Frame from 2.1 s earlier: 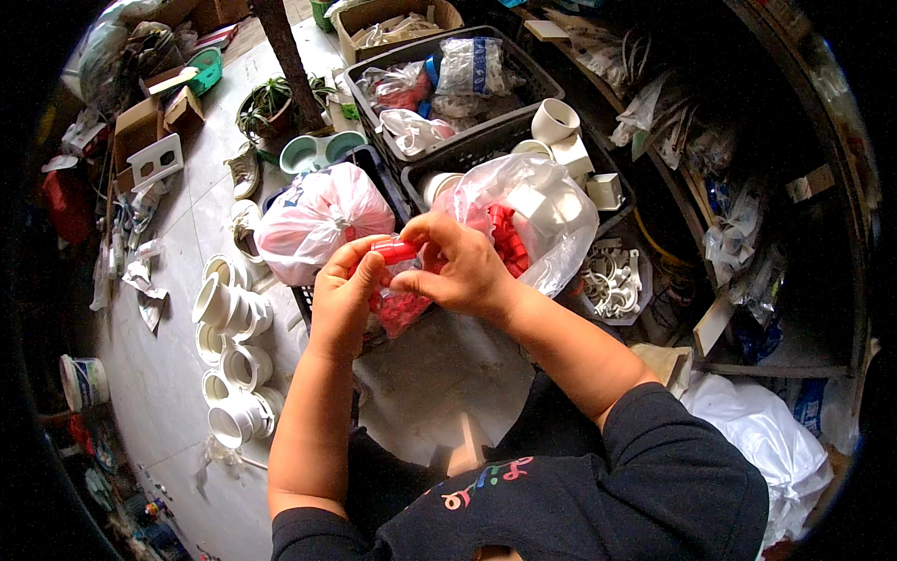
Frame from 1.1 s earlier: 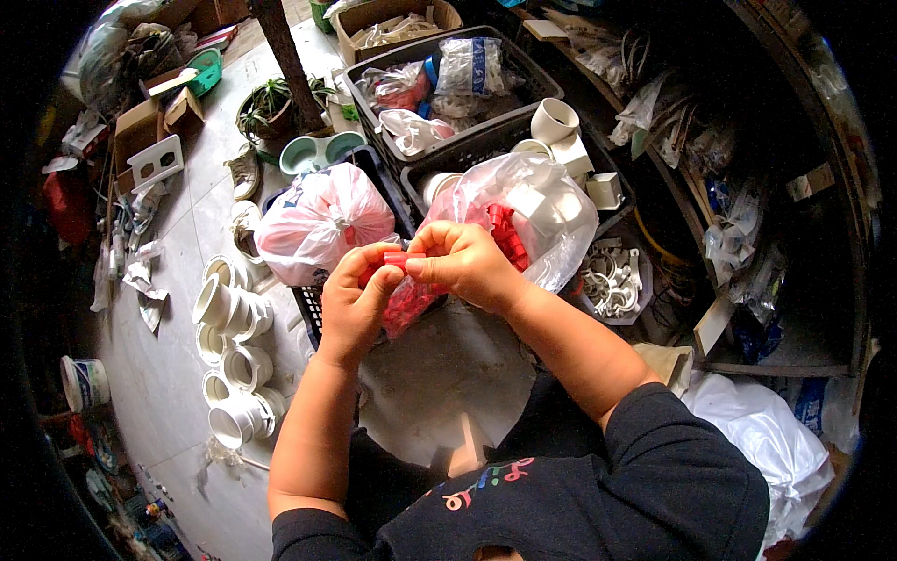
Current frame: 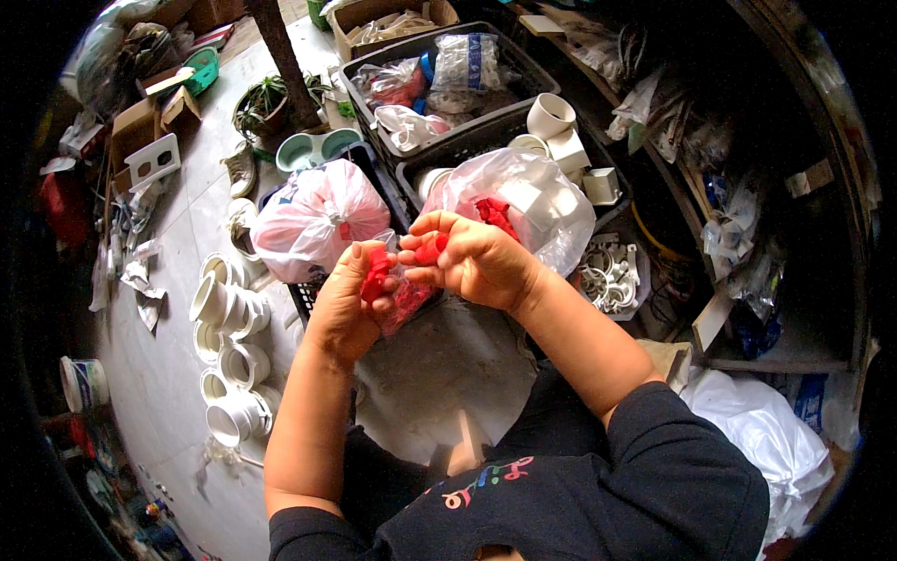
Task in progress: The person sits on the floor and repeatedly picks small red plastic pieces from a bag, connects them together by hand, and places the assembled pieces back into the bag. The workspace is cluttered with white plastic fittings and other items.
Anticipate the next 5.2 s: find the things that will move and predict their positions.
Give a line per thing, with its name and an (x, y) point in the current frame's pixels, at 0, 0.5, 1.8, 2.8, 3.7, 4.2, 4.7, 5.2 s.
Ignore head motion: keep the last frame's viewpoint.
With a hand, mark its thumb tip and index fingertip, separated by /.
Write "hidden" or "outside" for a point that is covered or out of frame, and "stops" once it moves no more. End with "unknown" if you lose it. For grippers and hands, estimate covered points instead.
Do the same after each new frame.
bunch of small red plastic fittings: (373, 278) (387, 266) (361, 267) (378, 264) (361, 269) stops
small red plastic fitting: (430, 248) (418, 257) (406, 248) (400, 254) stops
left hand: (351, 245)/(375, 246) (365, 247)/(382, 244) (383, 263)/(382, 248) (372, 253)/(380, 245) (386, 263)/(383, 242) (384, 259)/(381, 241) stops
right hand: (441, 248)/(417, 227) (399, 275)/(388, 239) (406, 265)/(395, 235) (401, 267)/(394, 241) (402, 270)/(397, 236) (401, 263)/(396, 228) stops

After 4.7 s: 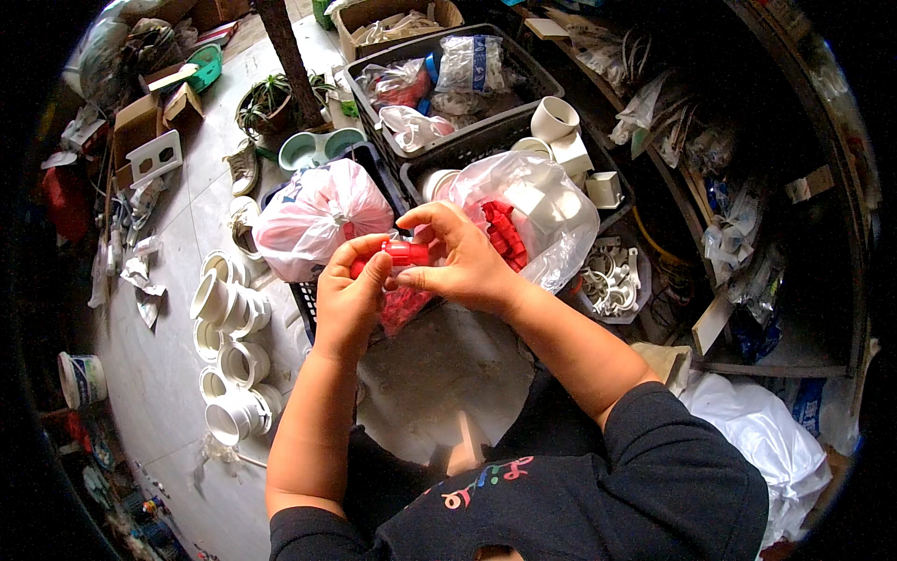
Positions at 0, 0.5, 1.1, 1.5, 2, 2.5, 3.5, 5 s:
bunch of small red plastic fittings: (363, 266) (361, 267) (359, 267) (358, 268) (358, 268) (358, 268) (363, 268) (383, 279)
left hand: (386, 255)/(386, 240) (387, 256)/(386, 240) (382, 255)/(382, 240) (382, 255)/(382, 241) (383, 256)/(382, 240) (382, 256)/(379, 240) (382, 256)/(384, 243) (368, 233)/(394, 240)
right hand: (402, 263)/(404, 231) (407, 261)/(406, 231) (405, 269)/(403, 235) (402, 258)/(400, 235) (405, 251)/(402, 230) (405, 256)/(405, 229) (401, 271)/(405, 256) (493, 251)/(487, 242)

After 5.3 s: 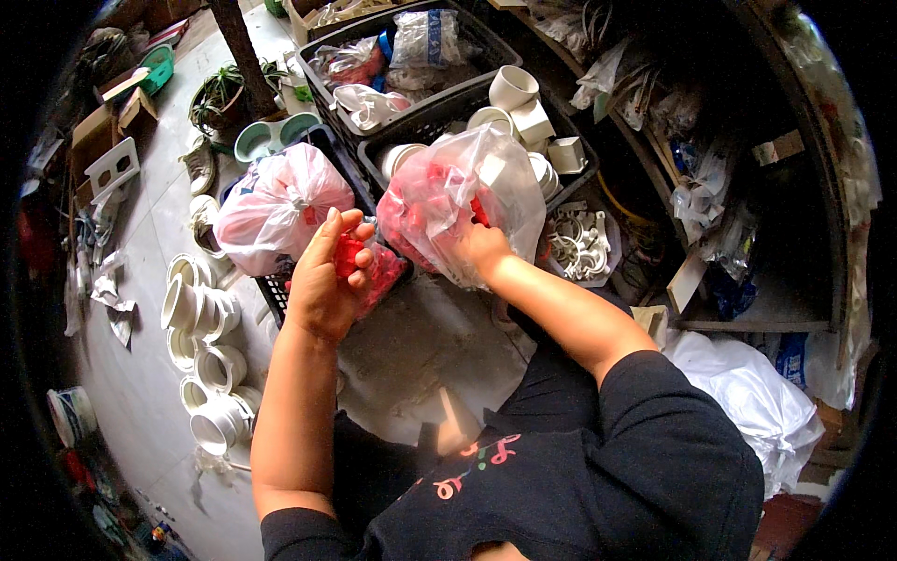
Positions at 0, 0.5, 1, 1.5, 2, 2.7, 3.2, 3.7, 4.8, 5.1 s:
bunch of small red plastic fittings: (348, 255) (357, 254) (349, 249) (361, 255) (366, 251) (364, 238) (370, 229) (369, 240) (357, 232) (357, 235)
small red plastic fitting: hidden (474, 231) (420, 206) (403, 218) (393, 233) (388, 232) (393, 223) (383, 233) stops
left hand: (328, 212)/(355, 214) (342, 227)/(357, 208) (319, 215)/(361, 217) (357, 232)/(362, 226) (373, 241)/(374, 231) (363, 240)/(364, 217) (373, 240)/(370, 216) (371, 237)/(376, 226) (367, 247)/(359, 215) (369, 247)/(360, 216)
right hand: (461, 248)/(461, 242) (472, 242)/(469, 224) (422, 226)/(417, 199) (401, 233)/(395, 208) (400, 244)/(390, 220) (392, 244)/(389, 224) (393, 238)/(390, 211) (396, 241)/(388, 222) (385, 243)/(378, 209) (388, 246)/(380, 214)

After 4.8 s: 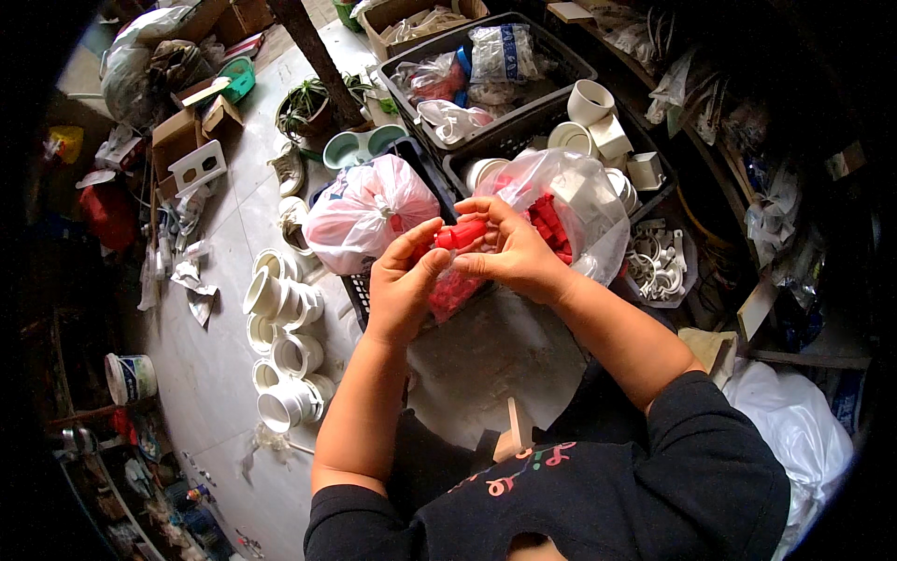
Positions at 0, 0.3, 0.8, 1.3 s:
right hand: (461, 253)/(457, 221) (464, 255)/(458, 226) (469, 236)/(467, 239) (470, 233)/(463, 233)

